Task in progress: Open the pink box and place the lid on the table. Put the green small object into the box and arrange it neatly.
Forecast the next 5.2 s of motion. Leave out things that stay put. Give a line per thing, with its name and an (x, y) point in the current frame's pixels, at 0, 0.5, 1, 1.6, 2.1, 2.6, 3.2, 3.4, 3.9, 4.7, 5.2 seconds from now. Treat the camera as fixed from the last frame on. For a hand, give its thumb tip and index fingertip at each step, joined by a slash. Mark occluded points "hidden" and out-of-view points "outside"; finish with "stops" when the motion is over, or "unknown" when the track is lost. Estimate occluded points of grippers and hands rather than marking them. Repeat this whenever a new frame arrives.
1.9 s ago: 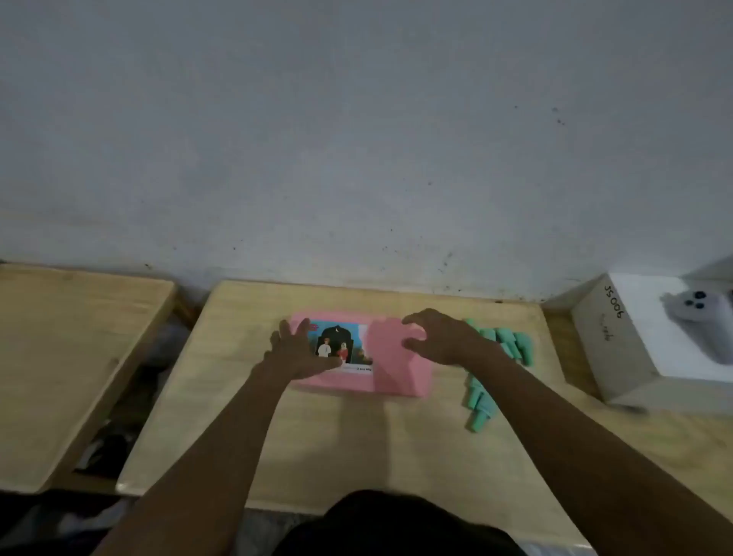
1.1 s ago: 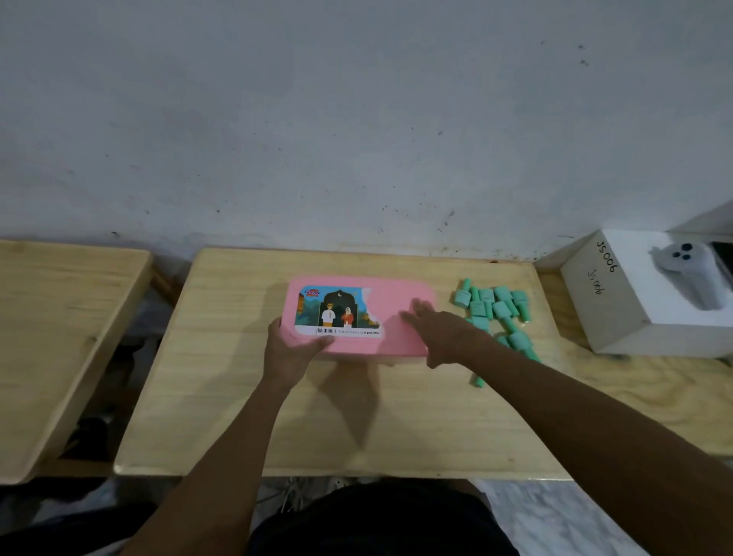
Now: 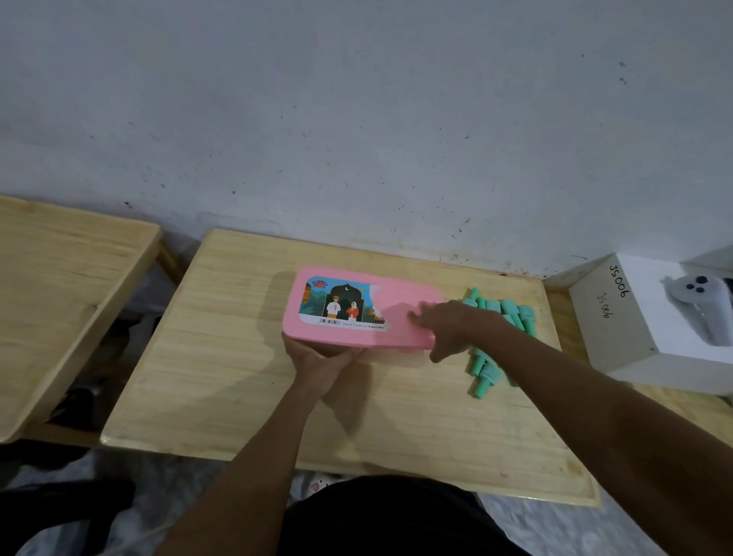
pink box lid with picture label: (363, 311) (368, 265) (291, 269) (229, 293) (241, 341) stops
small green bottle: (487, 379) (487, 379) (487, 379) (487, 379) (487, 379) (487, 379) (487, 379) (492, 375) (492, 375) (395, 288) (391, 294)
small green bottle: (522, 357) (522, 357) (522, 357) (522, 357) (522, 357) (522, 357) (522, 357) (522, 357) (524, 362) (426, 302) (416, 308)
left hand: (364, 351)/(301, 320) (365, 348)/(292, 323) (277, 267)/(295, 272) (169, 298)/(182, 300) (261, 317)/(255, 319) (303, 302)/(296, 295) (493, 397)/(473, 380) (488, 391)/(473, 379) (486, 369)/(481, 367) (400, 278)/(391, 282) (405, 291)/(396, 294)
right hand: (428, 355)/(406, 307) (433, 269)/(423, 266) (304, 306)/(291, 281) (347, 330)/(355, 302) (420, 338)/(443, 312) (462, 343)/(461, 334) (537, 386)/(540, 377) (527, 383)/(533, 374) (542, 373)/(541, 374) (442, 290)/(442, 296) (423, 293)/(428, 301)

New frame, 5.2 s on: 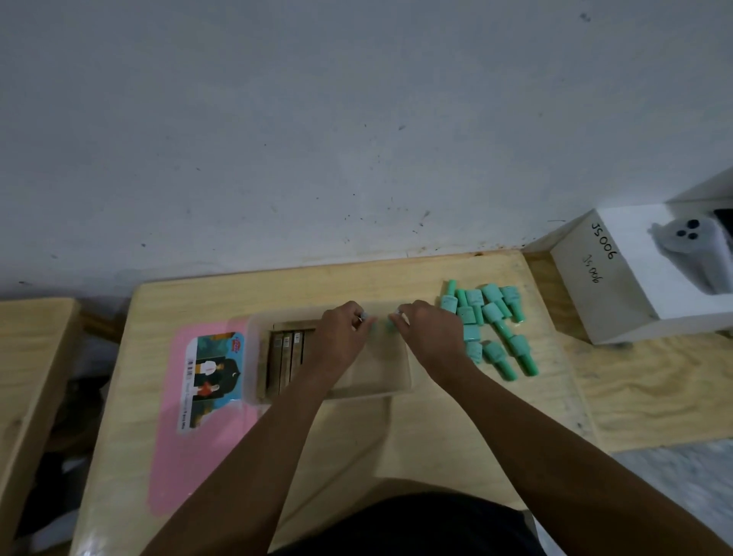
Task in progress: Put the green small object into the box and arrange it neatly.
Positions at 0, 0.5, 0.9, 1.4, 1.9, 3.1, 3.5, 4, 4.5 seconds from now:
small green bottle: (473, 352) (473, 352) (473, 352) (473, 352) (473, 352) (462, 333) (377, 323) (368, 335) (372, 329)
small green bottle: (522, 352) (522, 352) (522, 352) (522, 352) (522, 352) (509, 319) (427, 323) (399, 330) (397, 328)
left hand: (374, 315)/(365, 320) (382, 311)/(378, 313) (382, 312)/(375, 312) (378, 314)/(370, 313) (453, 334)/(444, 328) (457, 324)/(465, 323) (372, 312)/(375, 307) (370, 336)/(374, 326) (378, 331)/(378, 319)
right hand: (394, 310)/(403, 314) (399, 315)/(407, 313) (403, 313)/(409, 306) (450, 340)/(457, 336) (538, 370)/(545, 361) (545, 310)/(532, 316) (450, 310)/(447, 312) (406, 323)/(411, 327) (404, 326)/(409, 321)

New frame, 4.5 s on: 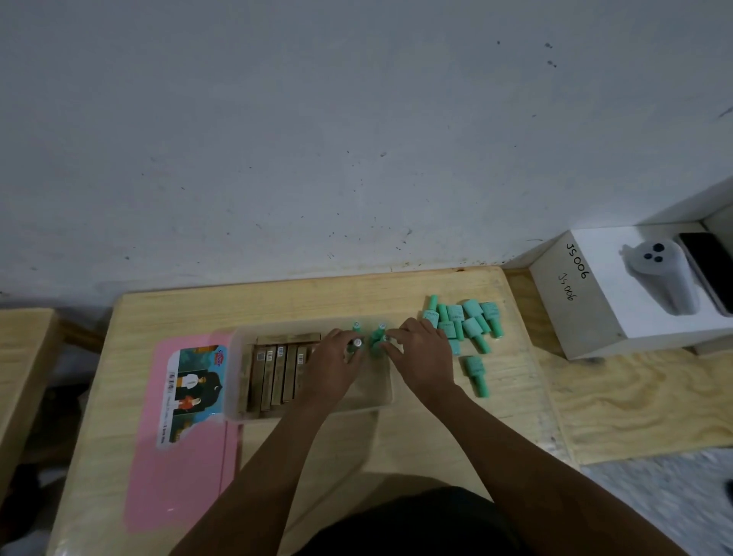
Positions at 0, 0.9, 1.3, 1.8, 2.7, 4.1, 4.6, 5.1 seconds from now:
small green bottle: (454, 347) (454, 347) (454, 347) (447, 347) (416, 331) (355, 350) stops
small green bottle: (476, 373) (476, 373) (476, 373) (477, 369) (466, 336) (380, 353) stops
left hand: (360, 347)/(361, 334) (359, 340)/(354, 334) (371, 340)/(361, 327) (438, 356)/(430, 336) (410, 321)/(396, 336) (367, 350)/(358, 353) (372, 345)/(355, 345) (451, 317)/(441, 300)
right hand: (386, 342)/(391, 337) (395, 350)/(401, 337) (465, 355)/(473, 347) (486, 380)/(487, 373) (482, 332)/(487, 321) (389, 358)/(386, 349) (414, 348)/(413, 334) (481, 350)/(490, 341)

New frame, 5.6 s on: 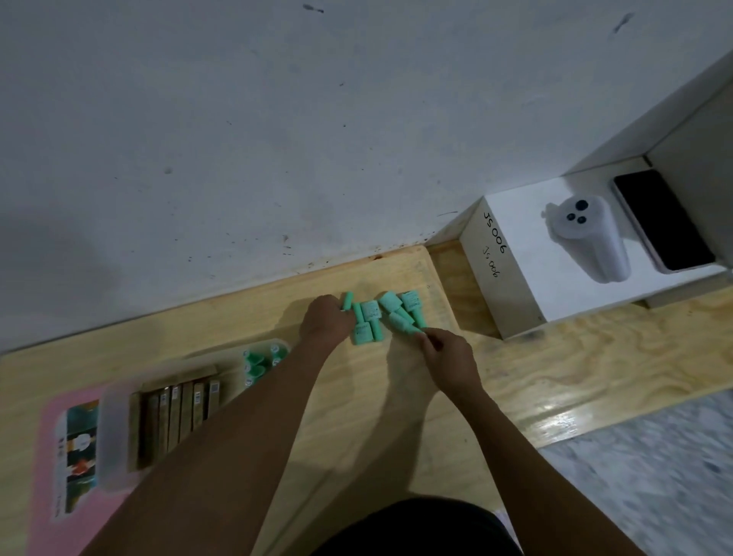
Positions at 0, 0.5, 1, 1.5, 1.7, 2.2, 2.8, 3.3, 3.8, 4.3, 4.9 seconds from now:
small green bottle: (346, 304) (340, 296) (243, 393) (246, 402) (250, 397) (256, 394) stops
small green bottle: (403, 323) (377, 331) (278, 399) (286, 390) stops
small green bottle: (361, 328) (361, 328) (361, 328) (361, 328) (361, 328) (361, 328) (361, 328) (363, 326) (364, 319) (362, 318) (254, 362)
small green bottle: (372, 316) (372, 316) (372, 316) (372, 316) (372, 316) (372, 316) (372, 316) (375, 314) (385, 323) (406, 327) (344, 342)
left hand: (349, 311)/(341, 309) (343, 299)/(338, 294) (231, 390)/(221, 392) (246, 412)/(242, 411) (252, 410)/(250, 408) (257, 401)/(255, 399) (331, 375)/(329, 365) (356, 326)/(351, 320) (371, 326)/(360, 317) (367, 323)/(361, 321) (258, 360)/(251, 363)
right hand: (418, 334)/(418, 329) (403, 328)/(394, 336) (273, 395)/(287, 396) (289, 393)/(299, 394) (281, 397)/(289, 384) (284, 397)/(289, 383) (394, 356)/(394, 355) (376, 324)/(381, 330) (392, 335)/(402, 334) (426, 328)/(419, 326) (367, 336)/(365, 321)

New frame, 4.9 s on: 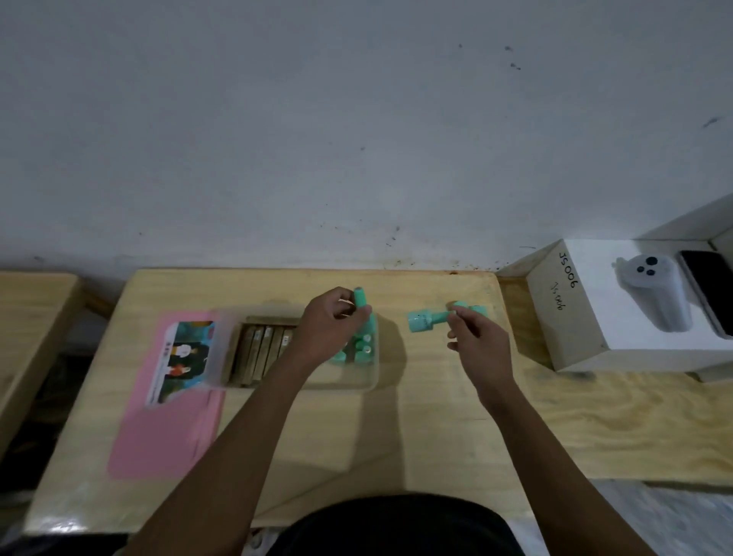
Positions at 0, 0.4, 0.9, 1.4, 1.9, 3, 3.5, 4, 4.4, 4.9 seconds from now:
small green bottle: (362, 308) (320, 345) (326, 363) (331, 364) stops
small green bottle: (427, 320) (358, 359) (357, 365) stops
small green bottle: (458, 306) (458, 306) (458, 306) (458, 306) (458, 306) (458, 306) (465, 317) (460, 324) (427, 296) (337, 328)
small green bottle: (479, 311) (479, 311) (479, 311) (479, 311) (479, 311) (479, 311) (479, 319) (493, 325) (483, 322) (397, 360)
left hand: (369, 306)/(361, 308) (325, 347)/(317, 343) (334, 369)/(330, 363) (334, 374)/(335, 368) (341, 373)/(337, 364) (457, 351)/(452, 346) (464, 313)/(462, 288) (454, 322)/(454, 311) (432, 292)/(428, 294) (343, 321)/(338, 337)
right hand: (454, 314)/(452, 305) (368, 354)/(365, 342) (368, 374)/(366, 371) (367, 361)/(359, 354) (363, 367)/(357, 353) (498, 366)/(495, 358) (479, 332)/(482, 329) (508, 327)/(507, 327) (503, 323)/(498, 316) (420, 354)/(413, 344)

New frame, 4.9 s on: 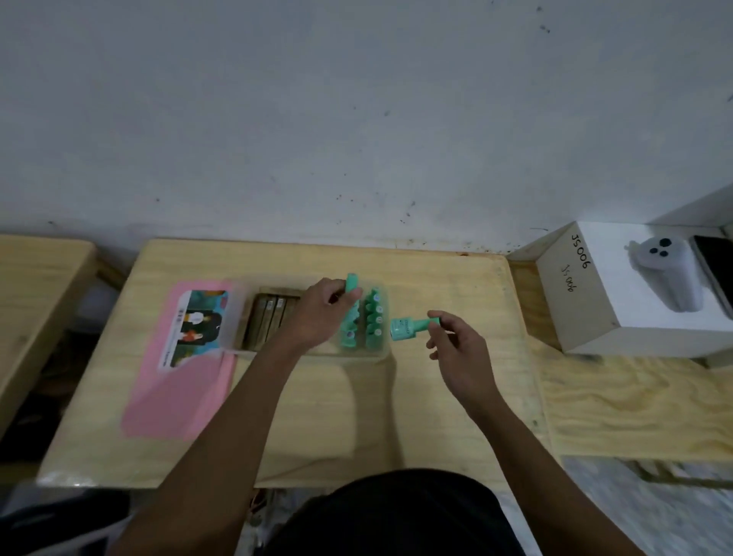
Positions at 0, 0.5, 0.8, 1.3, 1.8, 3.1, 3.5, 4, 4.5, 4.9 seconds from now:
small green bottle: (352, 296) (333, 329) (335, 339) (337, 344) (346, 344) (345, 346) (343, 347) (341, 345) (340, 352) hidden
small green bottle: (411, 328) (368, 345) (366, 346) (366, 346) (366, 346) (369, 351) hidden hidden hidden hidden
left hand: (359, 287)/(352, 305) (337, 335)/(338, 322) (343, 346)/(340, 351) (340, 351)/(334, 363) (354, 349)/(350, 348) (348, 352)/(347, 349) (349, 350)/(339, 341) (345, 349)/(340, 349) (302, 333)/(305, 337) (230, 334)/(220, 327)
right hand: (435, 322)/(427, 312) (377, 344)/(368, 329) (375, 340)/(369, 338) (380, 335)/(371, 335) (366, 330)/(362, 324) (383, 340)/(377, 331) (358, 332)/(354, 325) (345, 332)/(343, 326) (348, 330)/(345, 322) (331, 335)/(325, 333)

